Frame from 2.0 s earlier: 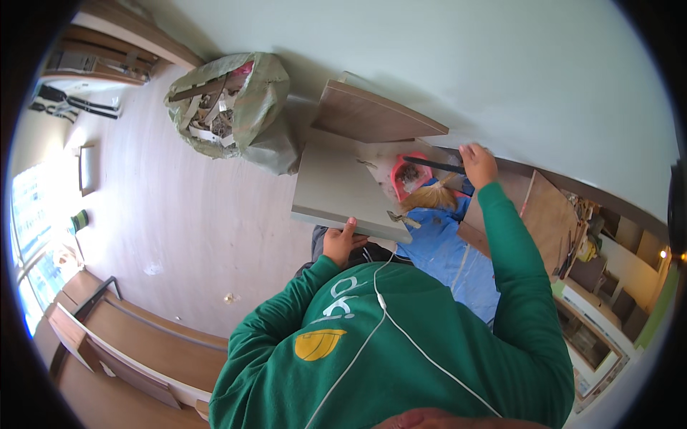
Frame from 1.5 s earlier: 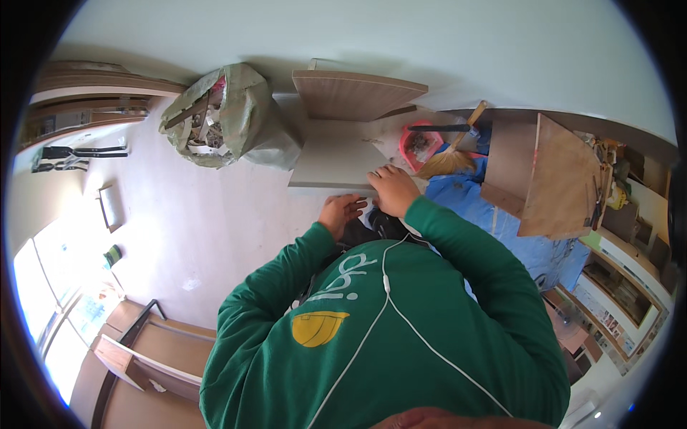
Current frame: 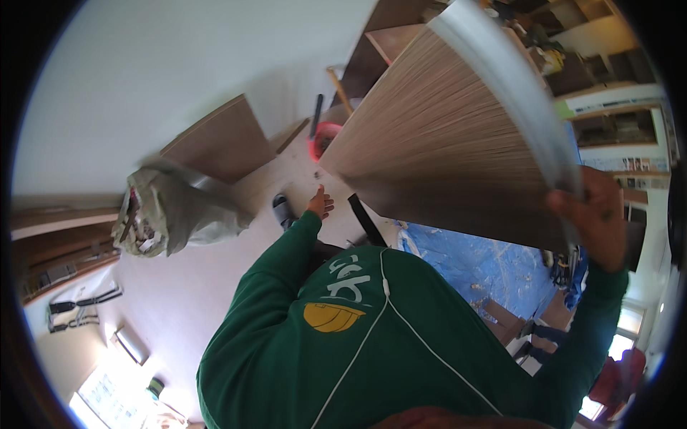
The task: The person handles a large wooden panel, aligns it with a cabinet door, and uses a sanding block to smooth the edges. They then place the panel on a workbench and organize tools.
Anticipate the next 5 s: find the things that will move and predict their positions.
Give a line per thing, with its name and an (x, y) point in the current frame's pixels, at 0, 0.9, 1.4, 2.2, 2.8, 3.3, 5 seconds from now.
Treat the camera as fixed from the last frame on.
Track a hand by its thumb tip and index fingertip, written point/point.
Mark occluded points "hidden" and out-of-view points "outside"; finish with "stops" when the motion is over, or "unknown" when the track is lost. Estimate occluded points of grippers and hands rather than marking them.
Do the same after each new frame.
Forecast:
large wood-grain cabinet door with hinges: (456, 145) (541, 171) (530, 131) (523, 136) (534, 129) (549, 112) outside
left hand: (320, 183)/(330, 195) (451, 80)/(452, 87) (517, 59)/(495, 50) (531, 76)/(511, 65) (510, 64)/(498, 68) (512, 66)/(481, 63) unknown
right hand: (550, 196)/(558, 195) (609, 293)/(603, 285) (570, 252)/(564, 241) (555, 240)/(549, 229) (570, 185)/(558, 182) (580, 140)/(566, 138) (514, 61)/(489, 57)

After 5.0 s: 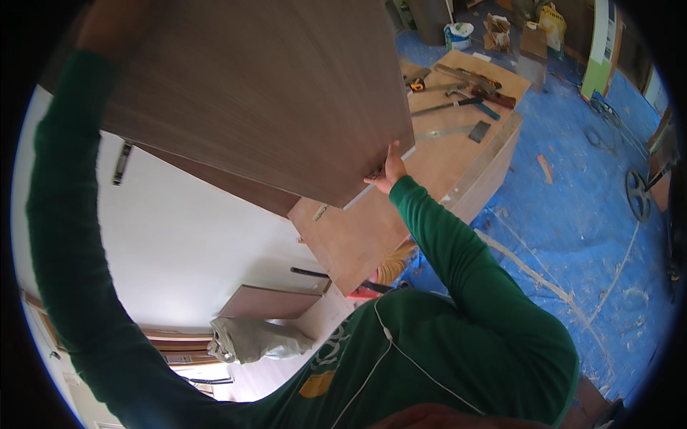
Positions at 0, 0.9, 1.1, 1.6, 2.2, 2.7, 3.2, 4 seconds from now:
large wood-grain cabinet door with hinges: (274, 91) (277, 98) (275, 105) (336, 145) (275, 111) (279, 100) (264, 101) (276, 91)
right hand: (399, 139)/(387, 152) outside outside (321, 4)/outside outside outside outside outside

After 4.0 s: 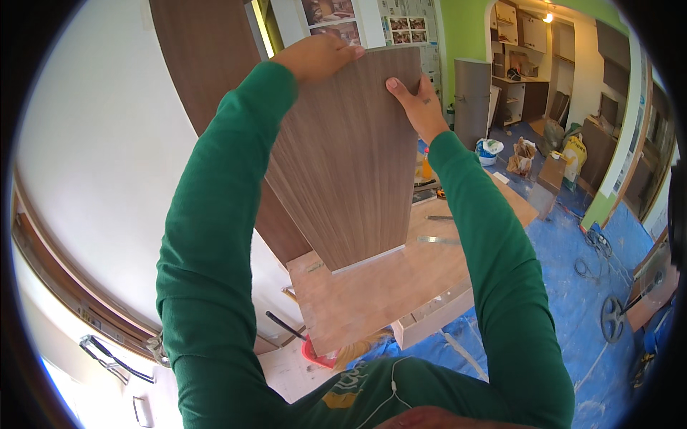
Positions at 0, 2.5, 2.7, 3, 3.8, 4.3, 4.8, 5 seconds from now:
large wood-grain cabinet door with hinges: (349, 161) hidden (313, 165) (337, 143) (331, 143) (328, 148) (322, 173) (318, 162)
dark grey sanding block: (479, 250) (479, 250) (479, 250) (485, 251) (477, 163) (399, 34) (263, 78) (318, 50)
right hand: (386, 81)/(400, 77) (467, 154)/(469, 142) (482, 237)/(488, 248) (484, 252)/(487, 250) (487, 156)/(487, 145) (427, 49)/(406, 25) (298, 91)/(268, 70) (357, 69)/(331, 40)

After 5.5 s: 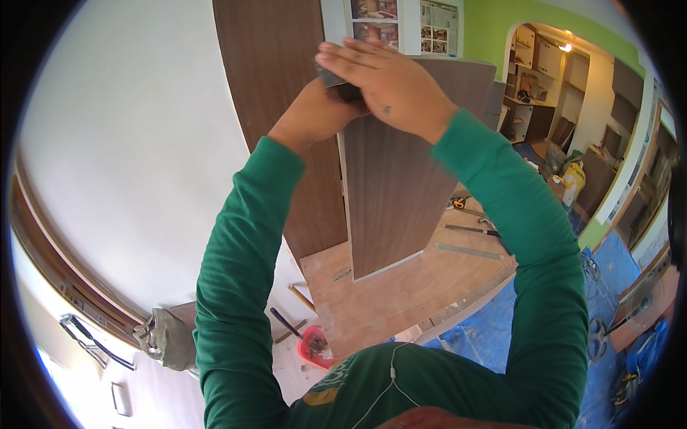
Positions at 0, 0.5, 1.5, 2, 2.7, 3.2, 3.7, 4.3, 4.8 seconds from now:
large wood-grain cabinet door with hinges: (399, 177) (403, 181) (420, 146) (417, 137) (419, 173) (397, 143) (407, 139) (418, 142) (421, 134)
dark grey sanding block: (334, 76) (337, 76) (497, 78) (463, 103) (468, 108) (465, 102) (467, 101) (467, 101) (482, 81)
left hand: (372, 105)/(357, 81) (370, 105)/(358, 79) (368, 98)/(350, 71) (355, 75)/(348, 37) (483, 92)/(487, 63) (337, 75)/(319, 56) (417, 55)/(413, 36) (466, 59)/(444, 51) (449, 77)/(420, 53)
right hand: (365, 77)/(325, 54) (372, 89)/(338, 53) (488, 95)/(488, 68) (450, 105)/(440, 103) (447, 115)/(441, 105) (448, 111)/(441, 103) (449, 111)/(443, 102) (451, 110)/(441, 102) (467, 92)/(474, 73)

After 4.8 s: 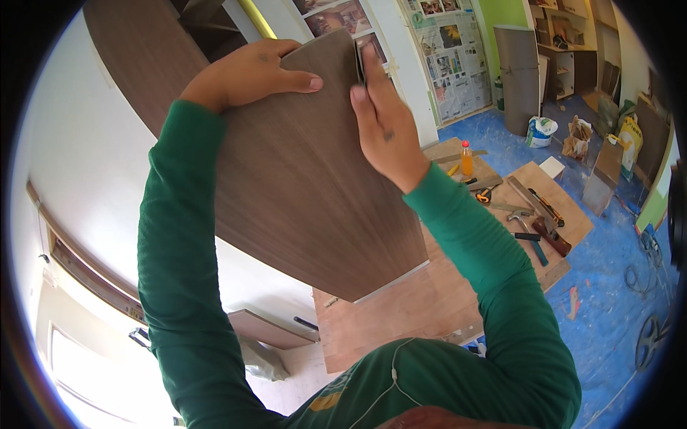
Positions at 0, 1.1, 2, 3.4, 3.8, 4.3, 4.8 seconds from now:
large wood-grain cabinet door with hinges: (311, 177) (322, 177) (318, 180) (319, 189) (293, 189) (319, 169) (318, 182)
dark grey sanding block: (361, 64) (353, 29) (432, 226) (431, 244) (426, 228) (413, 192) (442, 251)
left hand: (317, 84)/(296, 59) (330, 87)/(298, 46) (296, 61)/(272, 33) (278, 59)/(261, 39) (277, 60)/(265, 49) (306, 67)/(293, 53) (322, 69)/(309, 57)
right hand: (356, 91)/(366, 50) (373, 35)/(377, 45) (401, 237)/(425, 217) (409, 251)/(429, 241) (335, 147)/(376, 115) (384, 210)/(408, 185) (343, 73)/(358, 46)

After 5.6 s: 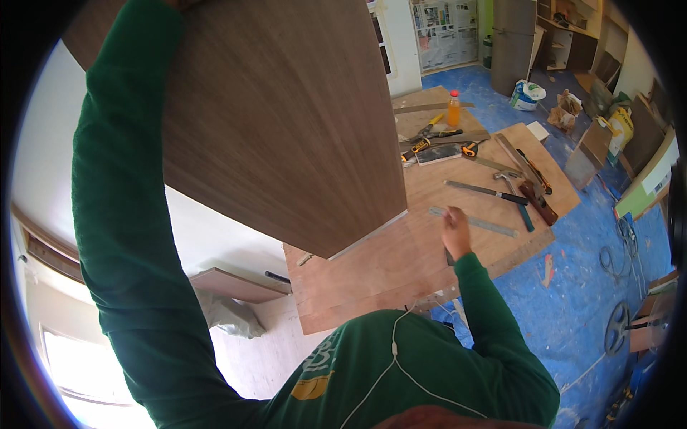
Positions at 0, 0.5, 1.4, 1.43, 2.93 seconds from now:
large wood-grain cabinet door with hinges: (290, 118) (278, 127) (262, 142) (261, 145) (245, 149)
left hand: outside outside (176, 111)/(124, 84) (189, 122)/(137, 94) (95, 116)/(109, 113)
right hand: (445, 213)/(445, 208) (357, 26)/(362, 31) outside outside outside

